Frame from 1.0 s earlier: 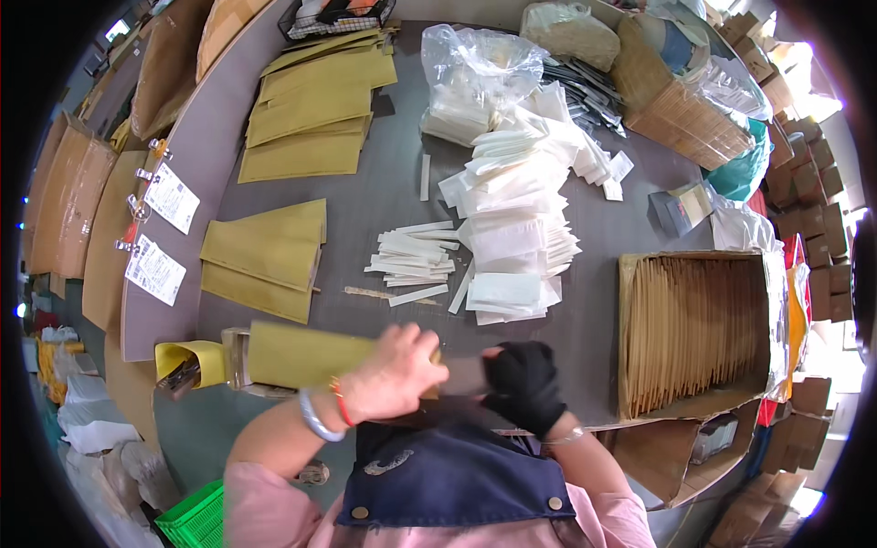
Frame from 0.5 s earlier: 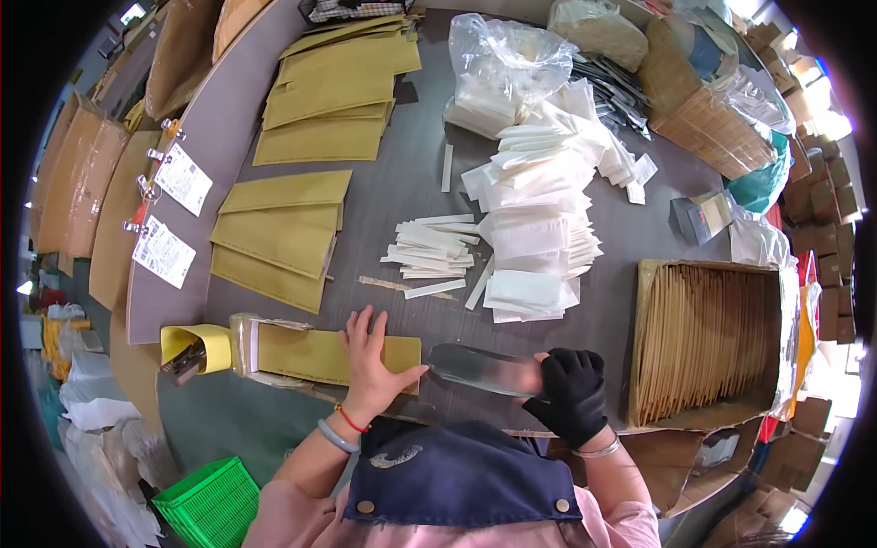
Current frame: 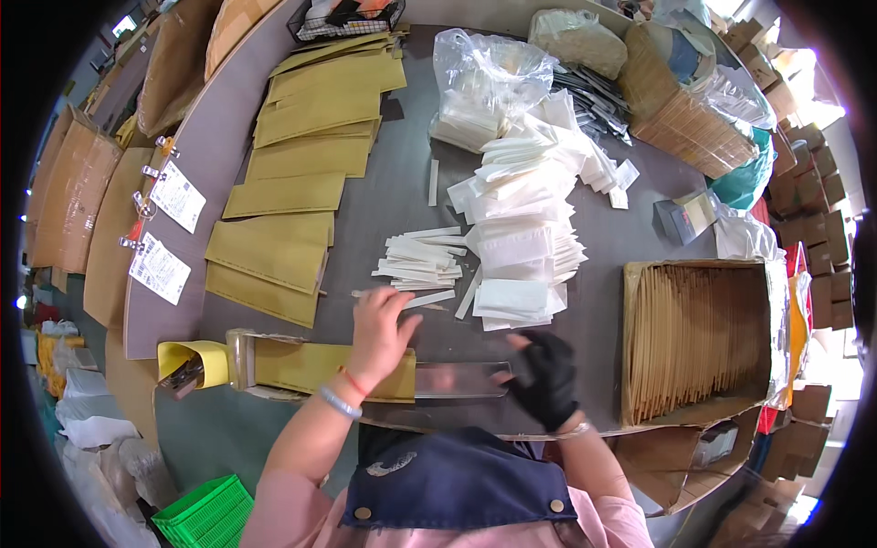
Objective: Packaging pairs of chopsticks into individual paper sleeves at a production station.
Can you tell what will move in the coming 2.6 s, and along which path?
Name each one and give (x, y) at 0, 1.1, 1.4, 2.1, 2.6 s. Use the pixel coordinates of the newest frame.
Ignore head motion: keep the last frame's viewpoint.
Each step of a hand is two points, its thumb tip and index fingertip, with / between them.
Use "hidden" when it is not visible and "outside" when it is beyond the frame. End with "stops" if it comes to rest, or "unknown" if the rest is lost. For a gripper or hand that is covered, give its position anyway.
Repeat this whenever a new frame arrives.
shiny metal guide plate: (456, 379) (456, 379) (460, 379) (470, 377) (510, 344)
yellow-brown paper sleeve: (332, 370) (332, 370) (332, 370) (361, 374) (338, 269)
pair of wooden chopsticks: hidden (595, 340) (501, 378) hidden hidden
folded white napkin: (514, 297) (493, 350) (475, 381) hidden hidden
thin white toothpick packet: (429, 299) (476, 345) (457, 375) hidden hidden
left hand: (416, 325)/(408, 300) (470, 358)/(463, 346) (434, 399)/(435, 363) (438, 406)/(462, 362) (365, 321)/(372, 305)
right hand: (506, 375)/(518, 344) (626, 366)/(622, 356) (545, 389)/(538, 373) (472, 397)/(487, 362) (547, 391)/(571, 352)

